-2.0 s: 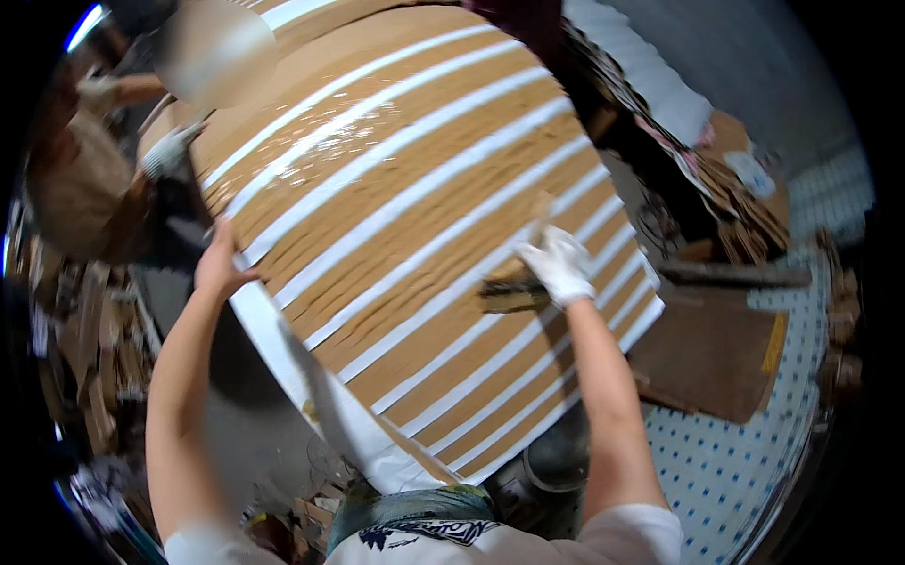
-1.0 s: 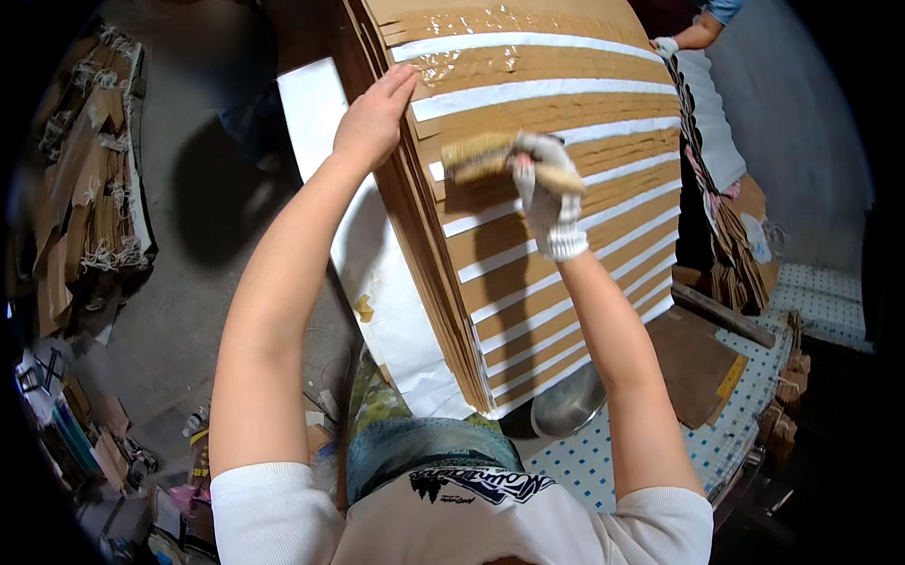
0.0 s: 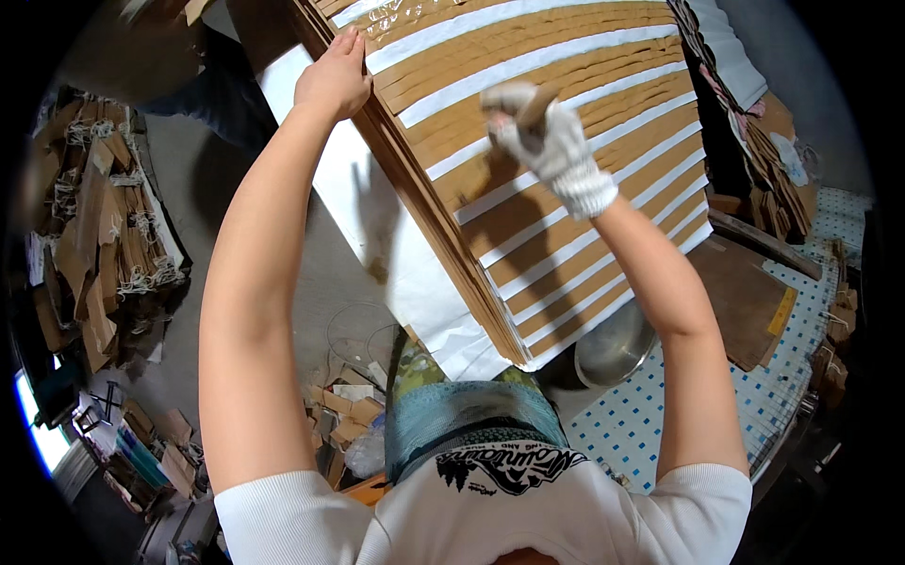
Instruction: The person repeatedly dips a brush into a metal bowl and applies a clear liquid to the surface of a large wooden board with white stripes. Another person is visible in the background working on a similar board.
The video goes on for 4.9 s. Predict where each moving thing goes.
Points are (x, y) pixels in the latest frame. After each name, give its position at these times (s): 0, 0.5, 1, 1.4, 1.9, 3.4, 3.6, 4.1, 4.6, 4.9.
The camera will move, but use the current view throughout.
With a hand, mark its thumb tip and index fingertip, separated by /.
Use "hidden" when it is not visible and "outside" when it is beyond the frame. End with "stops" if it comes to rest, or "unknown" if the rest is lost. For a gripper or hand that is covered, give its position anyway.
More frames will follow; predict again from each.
wide brush with wooden handle: (518, 116) (528, 183) (572, 25) (623, 86) (627, 91) (674, 90) (694, 102) (665, 77) (668, 78) (653, 147)
left hand: (357, 70)/(360, 35) (368, 87)/(352, 36) (354, 93)/(342, 35) (344, 106)/(331, 48) (343, 111)/(331, 49) (327, 115)/(324, 50) (325, 116)/(322, 51) (326, 116)/(324, 49) (362, 139)/(347, 105) (393, 246)/(379, 218)
right hand: (489, 121)/(483, 104) (525, 193)/(527, 179) (572, 16)/(569, 3) (603, 89)/(605, 69) (630, 87)/(624, 73) (689, 91)/(690, 86) (709, 88)/(706, 82) (680, 80)/(680, 77) (684, 78)/(686, 75) (675, 142)/(674, 135)

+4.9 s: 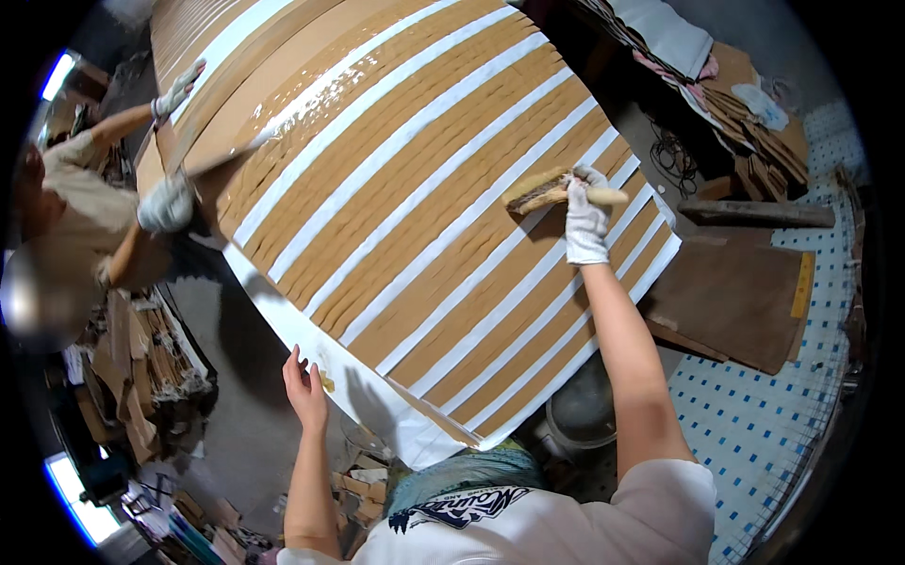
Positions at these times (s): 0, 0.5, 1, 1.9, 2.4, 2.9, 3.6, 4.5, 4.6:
wide brush with wooden handle: (549, 191) (380, 222) (459, 339) (600, 403) (594, 394) (595, 423) (494, 293) (592, 103) (581, 106)
left hand: (314, 364)/(298, 343) (313, 320)/(294, 293) (333, 311)/(302, 276) (313, 326)/(273, 274) (279, 311)/(252, 265) (294, 314)/(264, 269) (332, 336)/(280, 282) (323, 351)/(278, 294) (323, 350)/(279, 293)
right hand: (571, 173)/(573, 164) (383, 215)/(389, 200) (466, 332)/(473, 305) (603, 404)/(604, 402) (593, 392)/(601, 388) (606, 420)/(601, 427) (493, 306)/(501, 280) (578, 121)/(589, 134) (572, 126)/(581, 135)

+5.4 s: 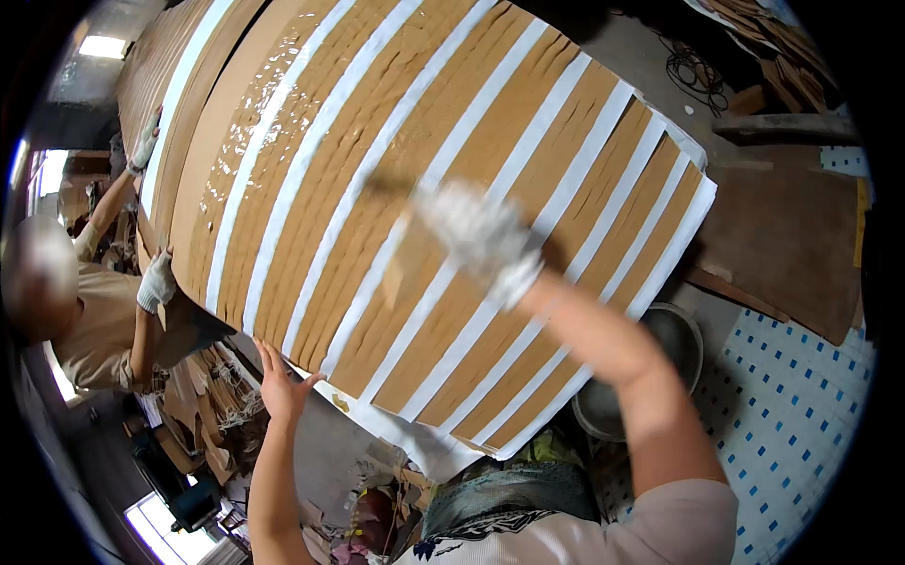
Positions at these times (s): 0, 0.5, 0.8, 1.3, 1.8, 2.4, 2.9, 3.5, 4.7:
wide brush with wooden handle: (407, 206) (437, 232) (347, 370) (356, 378) (409, 359) (488, 239) (522, 156) (468, 322) (422, 385)
left hand: (320, 379)/(265, 342) (328, 372)/(270, 330) (293, 373)/(277, 325) (292, 363)/(277, 320) (326, 366)/(265, 328) (313, 372)/(259, 335) (310, 375)/(261, 338) (310, 371)/(259, 332) (323, 358)/(265, 323)
right hand: (449, 209)/(439, 199) (436, 259)/(442, 239) (358, 375)/(341, 357) (370, 376)/(352, 361) (410, 377)/(409, 359) (494, 262)/(497, 245) (540, 155)/(547, 146) (493, 288)/(489, 277) (456, 389)/(447, 371)

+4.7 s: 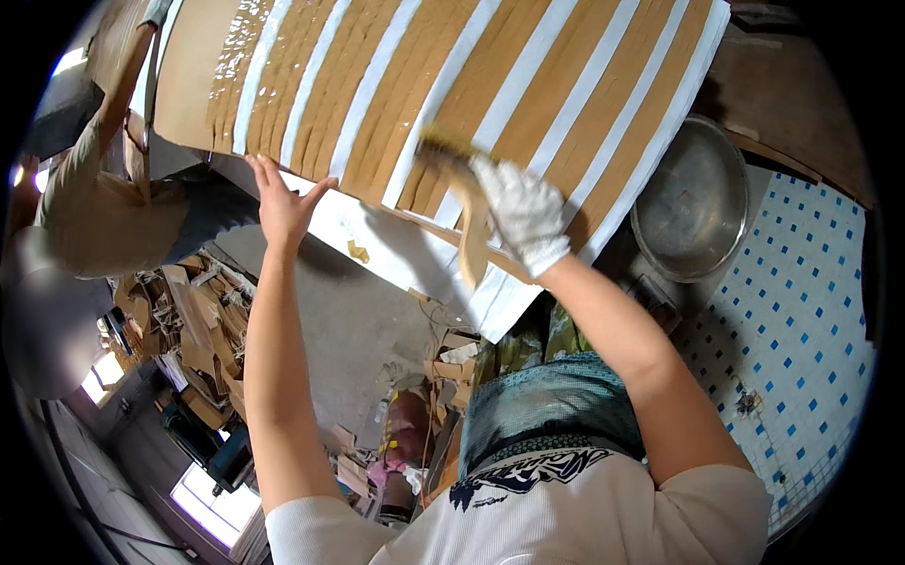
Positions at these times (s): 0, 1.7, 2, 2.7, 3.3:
wide brush with wooden handle: (461, 178) outside outside outside outside
left hand: (333, 180)/(261, 154) (381, 226)/(318, 192) (377, 229)/(318, 191) (395, 215)/(324, 184) (400, 216)/(328, 189)
right hand: (504, 178)/(491, 153) outside outside outside outside

